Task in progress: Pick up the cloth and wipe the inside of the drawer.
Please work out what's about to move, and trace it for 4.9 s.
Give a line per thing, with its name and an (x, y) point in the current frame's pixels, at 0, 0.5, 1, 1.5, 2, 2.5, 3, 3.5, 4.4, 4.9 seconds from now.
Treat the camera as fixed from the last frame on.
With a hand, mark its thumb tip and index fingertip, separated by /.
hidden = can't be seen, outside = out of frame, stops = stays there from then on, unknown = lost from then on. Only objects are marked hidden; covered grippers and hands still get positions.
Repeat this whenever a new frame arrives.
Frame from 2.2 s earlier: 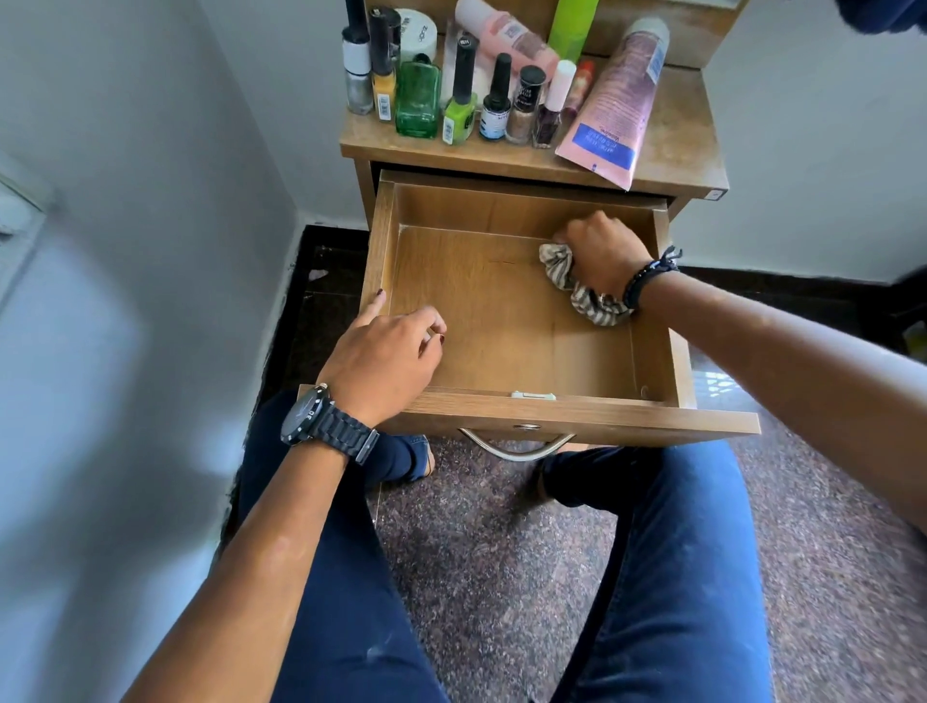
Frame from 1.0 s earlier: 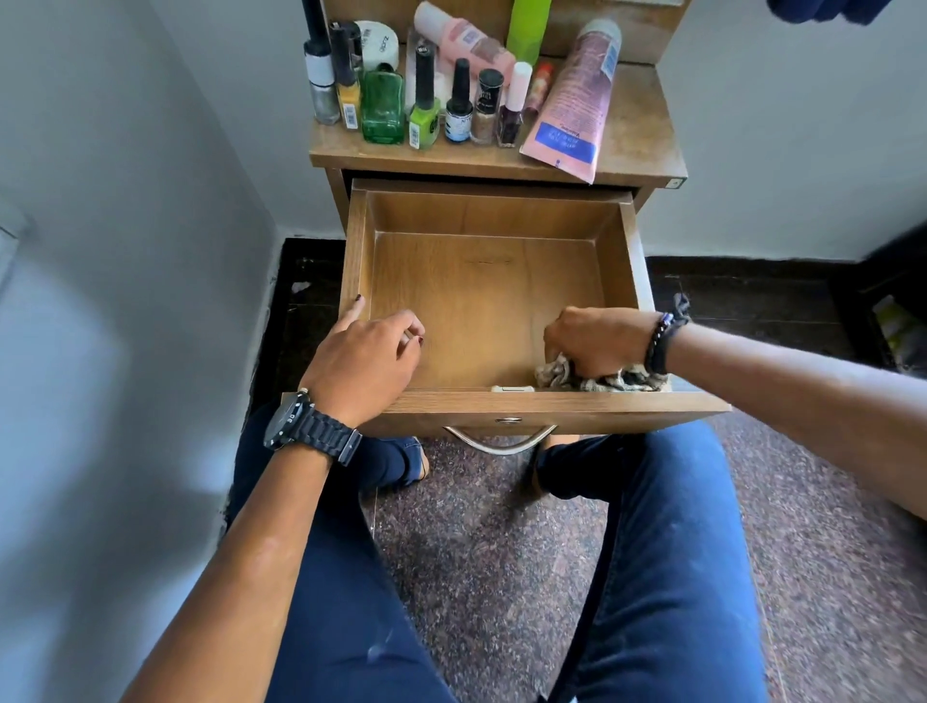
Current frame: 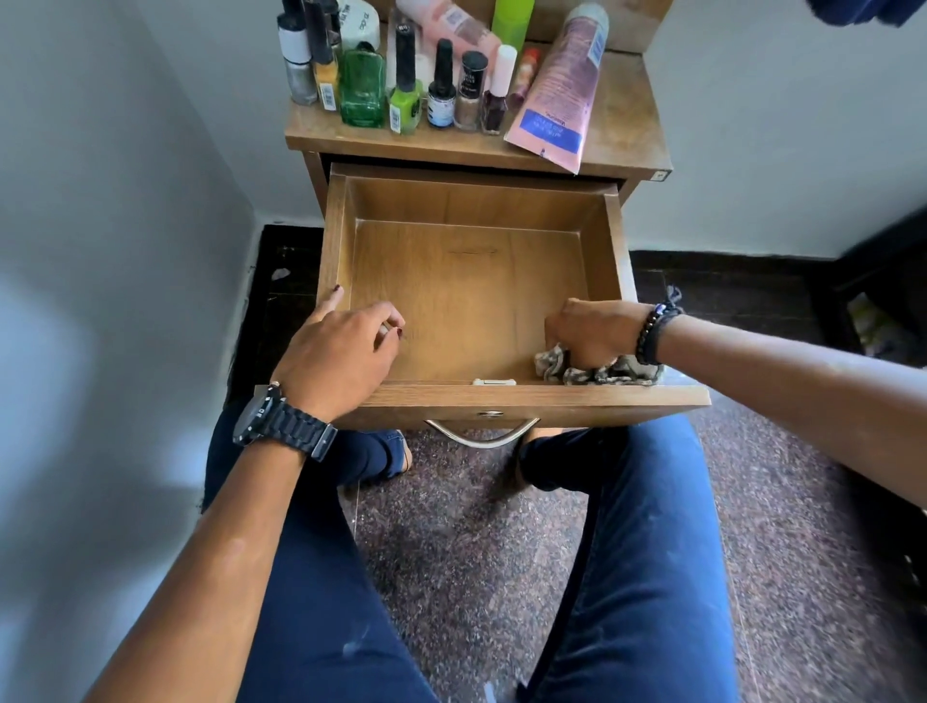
checked cloth: (591, 371) (555, 283) (584, 313) (598, 361) (545, 361) (400, 356) (393, 266) (374, 264) (483, 282) (617, 282)
left hand: (398, 320)/(404, 316) (395, 316)/(403, 317) (389, 317)/(400, 314) (374, 311)/(392, 308) (306, 294)/(324, 246) (274, 296)/(267, 240) (275, 299)/(277, 247) (284, 296)/(292, 253) (481, 248)/(433, 228) (593, 274)/(610, 222)
right hand: (574, 335)/(547, 333) (554, 238)/(553, 234) (558, 289)/(566, 276) (564, 345)/(573, 344) (501, 350)/(502, 354) (375, 357)/(373, 366) (389, 236)/(372, 246) (375, 239)/(371, 231) (490, 231)/(471, 237) (643, 261)/(608, 235)

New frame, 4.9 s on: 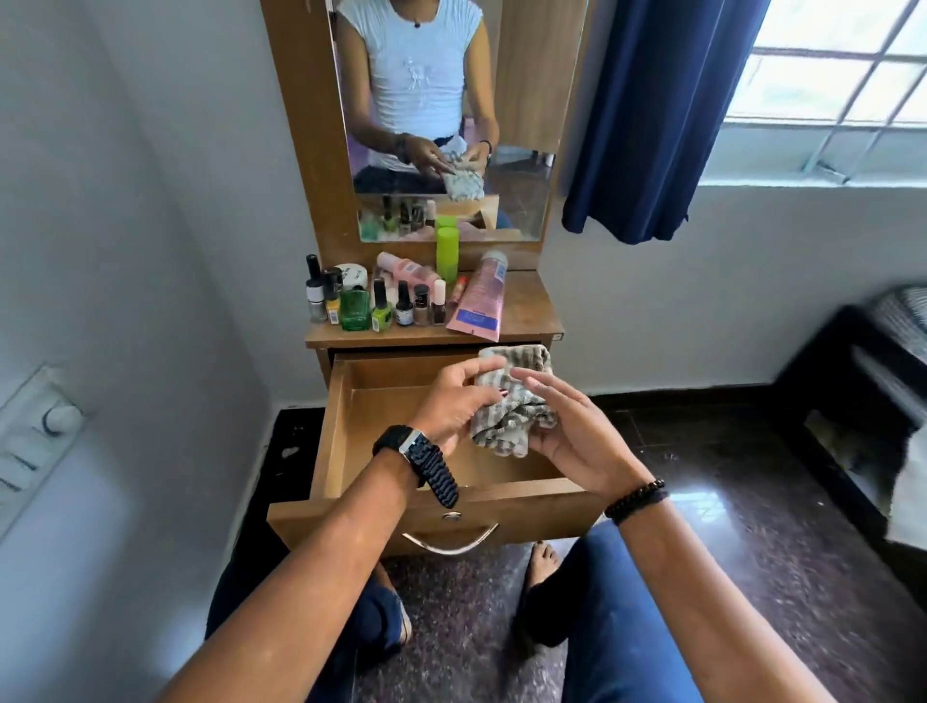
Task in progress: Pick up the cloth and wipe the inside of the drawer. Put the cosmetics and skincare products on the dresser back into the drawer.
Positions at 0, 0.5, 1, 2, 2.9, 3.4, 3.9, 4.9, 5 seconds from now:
checked cloth: (510, 400) (552, 342) (532, 288) stops
large pink tube with blue label: (481, 297) (481, 297) (481, 297) (482, 297) (510, 269) (499, 400) (501, 422) (518, 430) (518, 430)
left hand: (501, 399)/(508, 367) (544, 352)/(536, 321) (520, 296)/(520, 284) (468, 320)/(458, 328) (499, 321)/(475, 310) (494, 394)/(490, 388) (493, 427)/(491, 420) (499, 454)/(499, 461) (498, 451)/(497, 457)
right hand: (525, 386)/(505, 374) (555, 362)/(554, 313) (532, 305)/(531, 282) (484, 293)/(499, 297) (519, 268)/(528, 270) (508, 388)/(518, 383) (507, 418)/(517, 400) (529, 421)/(518, 413) (531, 422)/(520, 412)

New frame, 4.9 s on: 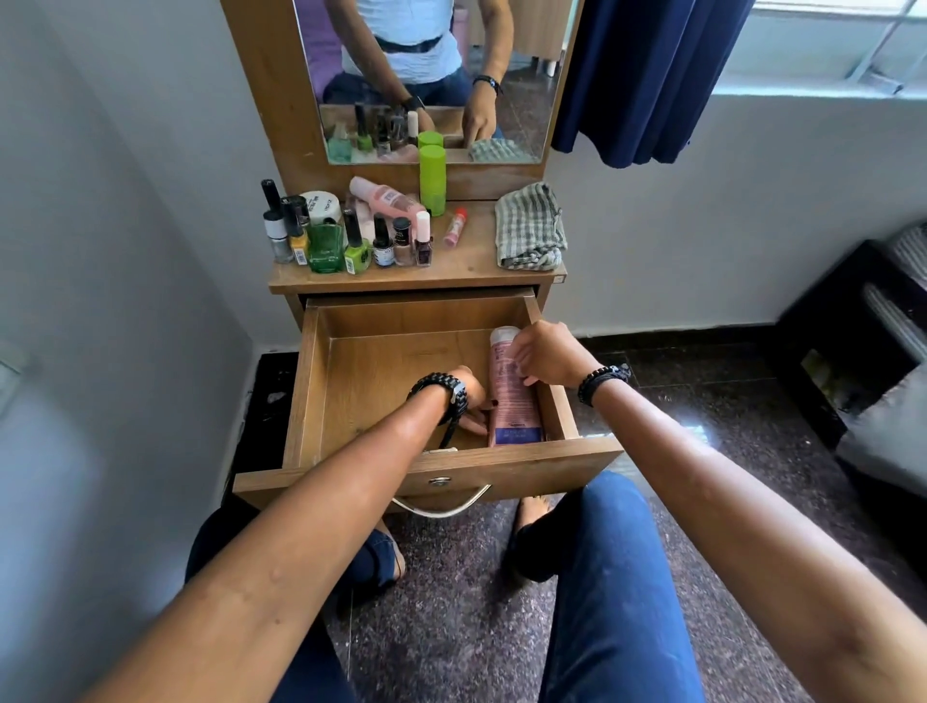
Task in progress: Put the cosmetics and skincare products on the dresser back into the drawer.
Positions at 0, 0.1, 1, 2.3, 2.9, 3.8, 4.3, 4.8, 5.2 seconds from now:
large pink tube with blue label: (513, 388) (512, 389) (461, 363) stops
beige nail polish with black cap: (403, 242) (403, 242) (405, 242) (330, 334) (329, 325) hidden hidden hidden hidden
dark nail polish with white cap: (423, 239) (423, 239) (423, 239) (353, 332) (342, 325) (335, 321) stops
lime green nail polish: (356, 249) (356, 249) hidden hidden hidden (354, 240) (319, 341) (327, 350) (325, 349)
black nail polish with pale blue label: (382, 246) (382, 246) (382, 246) (382, 246) (382, 246) (381, 246) (361, 329) (347, 347) (345, 346)
left hand: (491, 409)/(492, 416) (490, 405)/(489, 412) (394, 223)/(407, 189) (336, 333)/(323, 317) (328, 326)/(320, 306) (347, 225)/(345, 201) (323, 315)/(309, 299) (328, 333)/(319, 318) (323, 326)/(316, 303)
right hand: (524, 373)/(512, 365) (527, 375)/(514, 364) (423, 222)/(422, 201) (364, 331)/(354, 322) (357, 326)/(354, 313) (386, 232)/(381, 212) (362, 309)/(368, 301) (349, 335)/(349, 331) (360, 333)/(351, 325)

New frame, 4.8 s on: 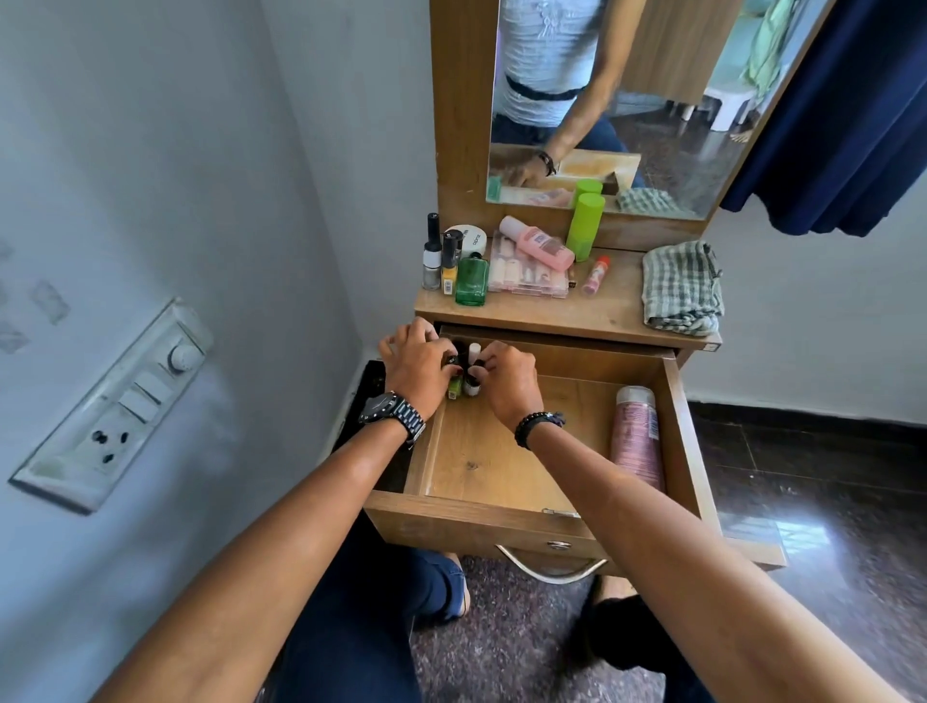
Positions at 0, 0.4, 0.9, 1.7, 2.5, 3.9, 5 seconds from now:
silver nail polish with white band: (432, 259) (432, 259) (432, 259) (425, 283) (450, 390) stops
yellow nail polish: (448, 271) (448, 271) (448, 271) (457, 284) (470, 396) stops
slim nail polish with tall black cap: (433, 228) (433, 228) (433, 228) (433, 228) (433, 228) (433, 240) (450, 417)
brownish glass nail polish with dark cap: (453, 244) (453, 244) (453, 244) (453, 244) (453, 244) (452, 253) (480, 418)
left hand: (459, 364)/(453, 347) (457, 356)/(453, 334) (445, 267)/(430, 237) (434, 286)/(419, 268) (455, 388)/(450, 370) (429, 231)/(436, 209) (455, 408)/(452, 392)
right hand: (477, 369)/(478, 364) (488, 369)/(481, 359) (474, 284)/(476, 269) (468, 258)/(473, 247) (474, 382)/(476, 372) (459, 248)/(456, 236) (482, 415)/(481, 400)

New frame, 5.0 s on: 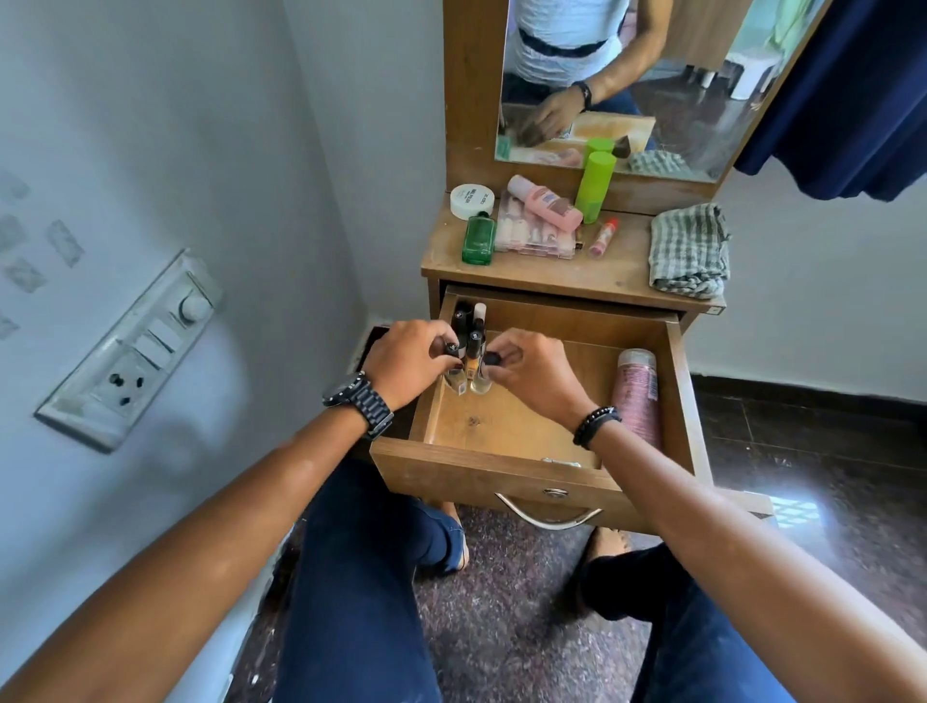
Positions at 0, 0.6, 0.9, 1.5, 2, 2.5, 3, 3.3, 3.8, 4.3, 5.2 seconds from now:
small pink bottle with white cap: (546, 204) (546, 204) (546, 204) (543, 199) (544, 199) (558, 301) (543, 442) (552, 452) stops
clear plastic case of press-on nails: (535, 232) (535, 232) (535, 232) (535, 232) (535, 232) (535, 232) (535, 232) (535, 232) (535, 232) (535, 232) (545, 216)
left hand: (460, 363)/(457, 347) (449, 358)/(457, 341) (449, 348)/(459, 329) (519, 221)/(513, 203) (509, 228)/(506, 191) (538, 302)/(544, 252) (535, 443)/(533, 425) (540, 452)/(538, 439) (553, 389)/(558, 374) (516, 248)/(508, 229) (543, 273)/(527, 229)
right hand: (486, 371)/(485, 356) (479, 373)/(472, 361) (505, 365)/(490, 350) (560, 227)/(556, 220) (557, 210)/(565, 206) (581, 316)/(592, 302) (572, 458)/(565, 434) (578, 465)/(567, 448) (581, 409)/(570, 392) (569, 267)/(559, 238) (555, 265)/(552, 243)

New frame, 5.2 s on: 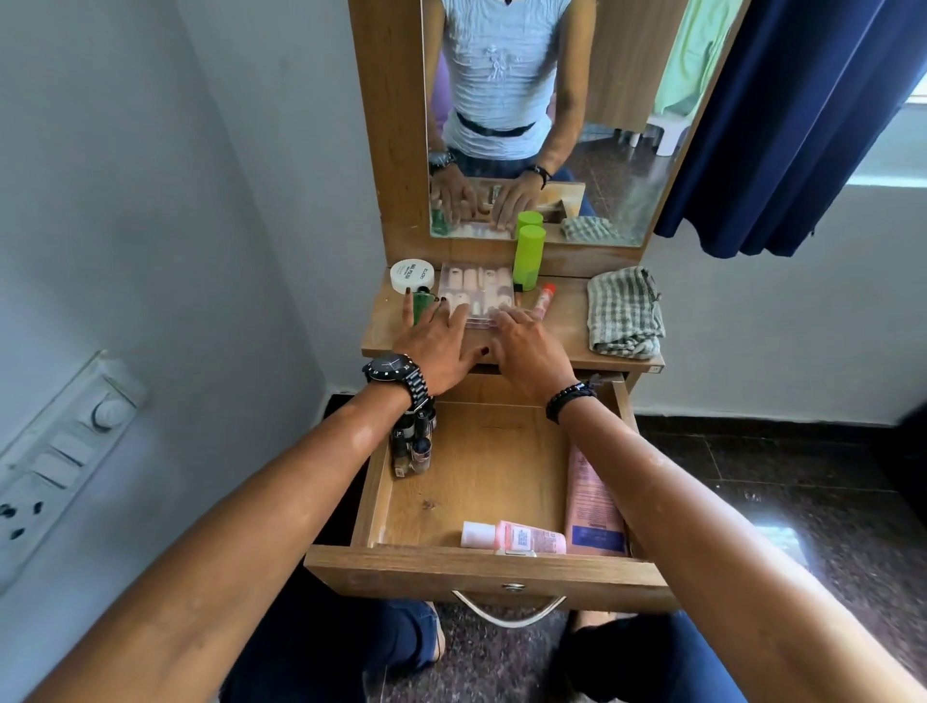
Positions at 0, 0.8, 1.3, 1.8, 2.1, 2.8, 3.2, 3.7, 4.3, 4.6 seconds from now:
clear plastic case of press-on nails: (477, 296) (486, 336) (497, 355) (523, 452) (509, 447) (475, 438) stops
pink lip balm with orange cap: (542, 303) (542, 303) (542, 303) (542, 303) (542, 303) (542, 303) (542, 303) (542, 303) (558, 302) (565, 312)
small tan makeup tube with black cap: (519, 296) (519, 296) (519, 296) (519, 296) (519, 296) (519, 296) (519, 296) (519, 296) (527, 297) (537, 310)
left hand: (485, 346)/(465, 303) (455, 355)/(446, 336) (468, 372)/(448, 352) (490, 473)/(485, 476) (485, 485)/(478, 484) (485, 505)/(470, 485) (488, 502)/(470, 486) (511, 363)/(521, 352) (532, 311)/(529, 310) (546, 311)/(540, 306)
right hand: (496, 337)/(492, 315) (529, 349)/(532, 354) (535, 374)/(536, 375) (560, 471)/(569, 467) (543, 473)/(550, 458) (513, 466)/(510, 450) (509, 469)/(503, 445) (559, 358)/(541, 348) (561, 320)/(552, 321) (563, 328)/(558, 322)

